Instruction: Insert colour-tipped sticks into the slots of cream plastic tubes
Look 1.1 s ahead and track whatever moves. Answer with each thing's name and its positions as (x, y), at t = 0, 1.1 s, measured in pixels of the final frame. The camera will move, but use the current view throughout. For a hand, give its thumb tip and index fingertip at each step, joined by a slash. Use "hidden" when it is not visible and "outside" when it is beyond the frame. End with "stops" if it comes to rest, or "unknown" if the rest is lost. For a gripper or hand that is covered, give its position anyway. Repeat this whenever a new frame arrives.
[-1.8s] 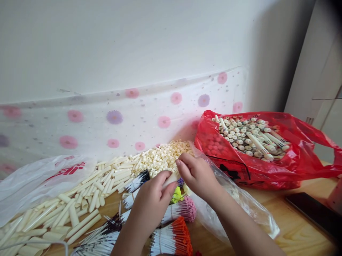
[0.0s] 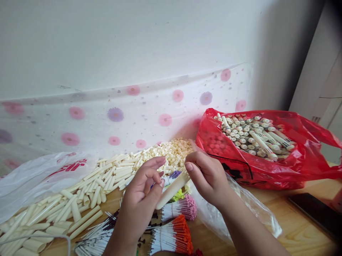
cream plastic tube: (173, 189) (177, 183)
left hand: (164, 178)/(161, 185) (178, 184)/(176, 188)
right hand: (186, 165)/(186, 169) (178, 165)/(181, 171)

